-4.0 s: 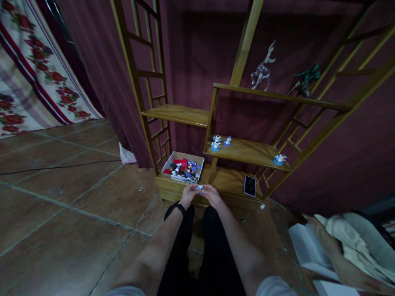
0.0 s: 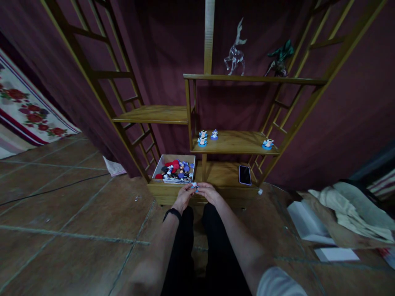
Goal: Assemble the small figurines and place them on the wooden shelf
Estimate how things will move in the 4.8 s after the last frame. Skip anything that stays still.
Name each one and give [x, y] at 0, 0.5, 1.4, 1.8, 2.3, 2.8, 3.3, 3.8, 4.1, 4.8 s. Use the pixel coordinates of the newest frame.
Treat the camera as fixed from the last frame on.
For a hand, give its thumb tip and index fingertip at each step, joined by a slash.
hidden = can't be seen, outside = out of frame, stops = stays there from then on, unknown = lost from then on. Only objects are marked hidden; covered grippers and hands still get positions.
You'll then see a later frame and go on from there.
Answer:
right hand: [197, 190]/[197, 185] [199, 186]/[198, 183] [200, 184]/[199, 184] [199, 186]/[199, 185] [201, 182]/[197, 185] [199, 185]/[198, 185] [198, 188]/[196, 185] [199, 184]/[197, 181] [199, 185]/[196, 182] [197, 188]/[197, 184]

